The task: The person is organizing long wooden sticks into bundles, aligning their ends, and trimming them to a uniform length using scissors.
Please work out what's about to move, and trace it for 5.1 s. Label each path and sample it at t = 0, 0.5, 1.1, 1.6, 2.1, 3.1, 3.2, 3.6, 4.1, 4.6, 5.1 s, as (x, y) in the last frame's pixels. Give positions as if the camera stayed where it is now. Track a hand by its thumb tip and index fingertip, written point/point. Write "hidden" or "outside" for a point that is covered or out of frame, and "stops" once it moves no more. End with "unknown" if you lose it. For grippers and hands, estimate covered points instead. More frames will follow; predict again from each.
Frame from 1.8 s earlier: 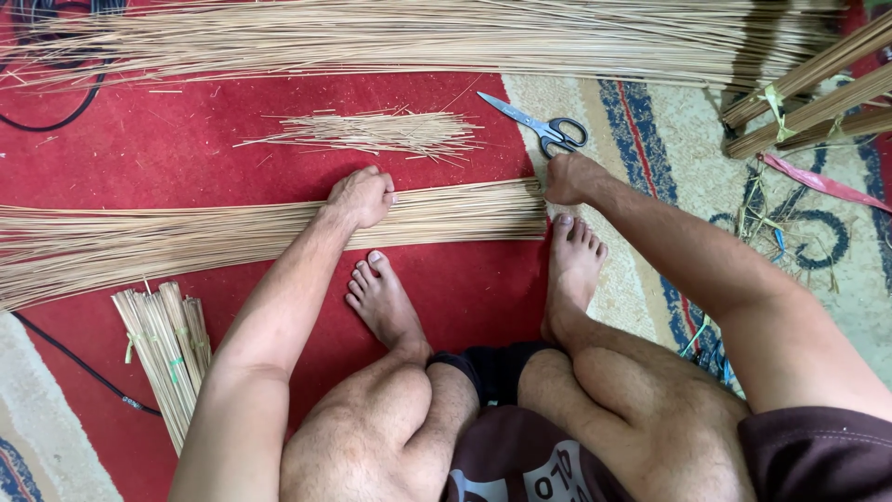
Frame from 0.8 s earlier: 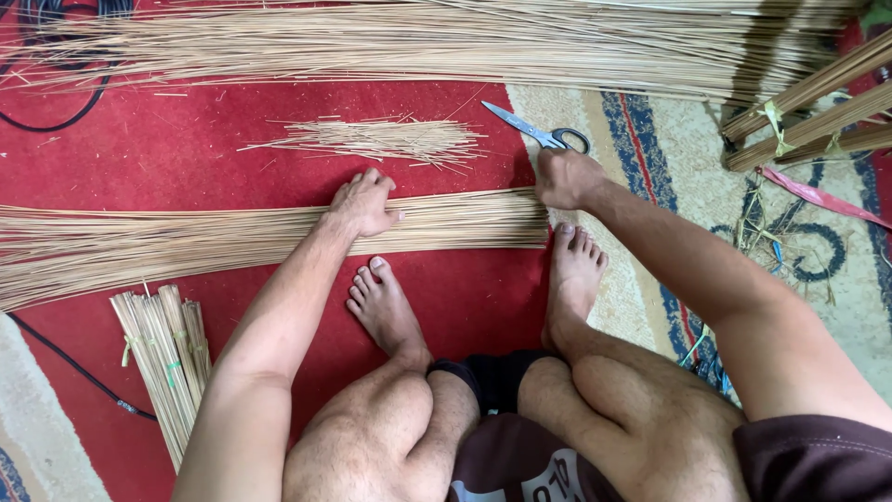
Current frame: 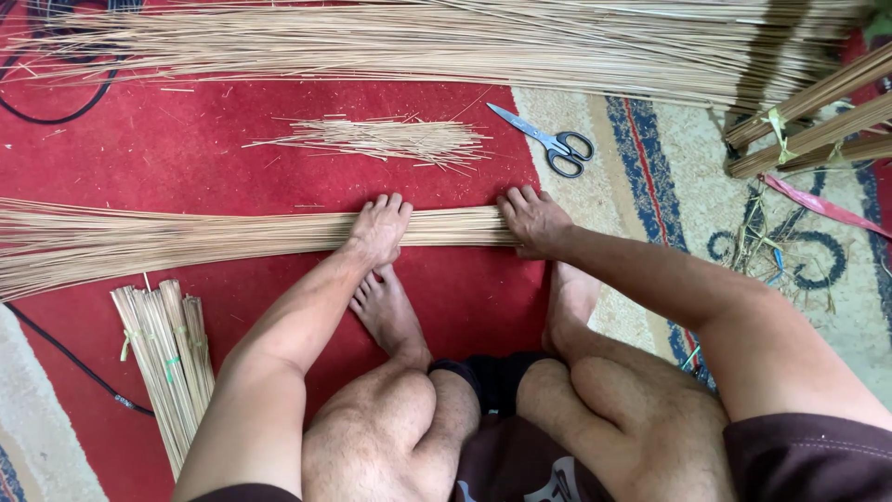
bundle of long thin wooden sticks: (279, 236) (273, 235) (274, 235) (276, 238) (283, 233) (303, 218) (303, 224) (307, 223) (308, 213) (301, 220) (293, 237)
left hand: (394, 248)/(400, 210) (396, 244)/(400, 218) (394, 244)/(402, 217) (398, 248)/(403, 224) (469, 248)/(472, 208) (464, 224)/(468, 209) (467, 223)/(471, 209) (461, 216)/(466, 207) (461, 219)/(464, 211) (453, 225)/(458, 213) (429, 235)/(440, 210)
right hand: (522, 252)/(503, 196) (523, 240)/(507, 213) (524, 240)/(506, 214) (529, 247)/(507, 228) (525, 233)/(508, 214) (567, 111)/(515, 157) (585, 99)/(532, 142) (610, 105)/(549, 140) (586, 121)/(531, 154) (513, 239)/(507, 210) (515, 238)/(511, 211)

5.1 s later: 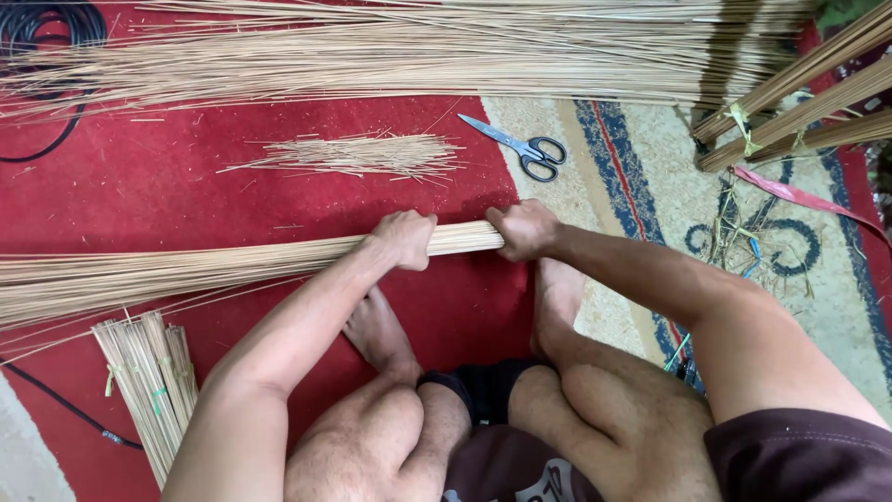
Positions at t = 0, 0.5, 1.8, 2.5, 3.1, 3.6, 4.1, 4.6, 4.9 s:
bundle of long thin wooden sticks: (276, 259) (275, 248) (277, 228) stops
left hand: (414, 252)/(424, 226) (408, 245)/(414, 214) (391, 245)/(392, 193) stops
right hand: (500, 250)/(495, 224) (494, 238)/(488, 214) (539, 230)/(547, 202) (546, 239)/(557, 231) (545, 237)/(546, 239) (557, 242)/(554, 251) (559, 189)/(557, 190) (564, 239)/(557, 246) (556, 207)/(559, 208)

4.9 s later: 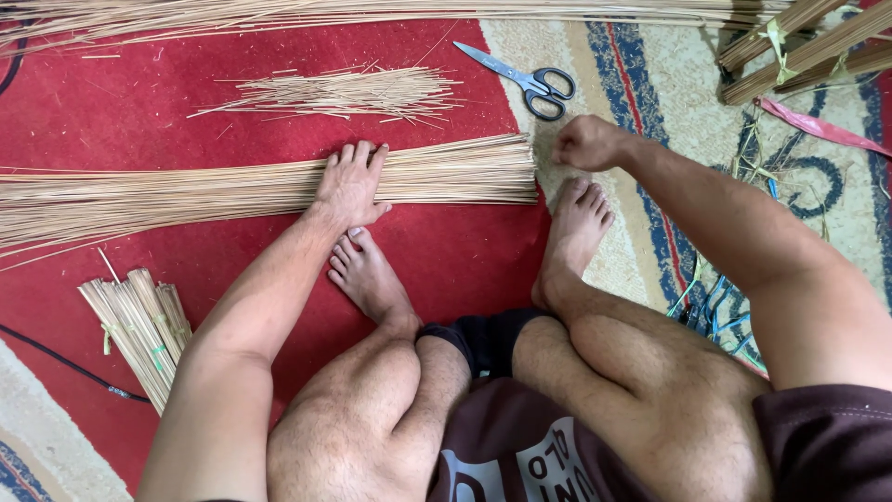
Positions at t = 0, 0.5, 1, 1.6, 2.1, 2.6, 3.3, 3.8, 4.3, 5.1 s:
left hand: (385, 208)/(381, 148) (401, 205)/(397, 150) (464, 170)/(450, 111) (422, 117)/(427, 119) (402, 138)/(386, 97) (394, 228)/(386, 154) (400, 214)/(398, 142) stops
right hand: (560, 166)/(562, 167) (561, 215)/(577, 209) (516, 131)/(515, 136) (445, 106)/(443, 111) (479, 100)/(484, 85) (502, 188)/(511, 129) (536, 136)/(551, 149) (540, 147)/(533, 185) (546, 139)/(539, 175) (550, 142)/(545, 177)

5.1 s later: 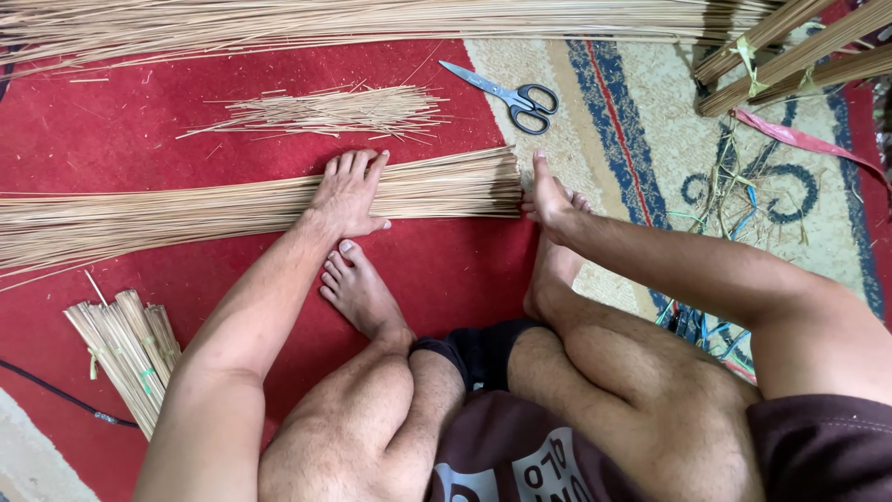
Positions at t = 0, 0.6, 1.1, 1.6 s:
left hand: (384, 224)/(381, 154) (381, 227)/(377, 157) (352, 225)/(347, 162) (337, 214)/(340, 177)
right hand: (536, 152)/(533, 186) (526, 135)/(531, 162) (497, 239)/(467, 154) (497, 205)/(486, 169)

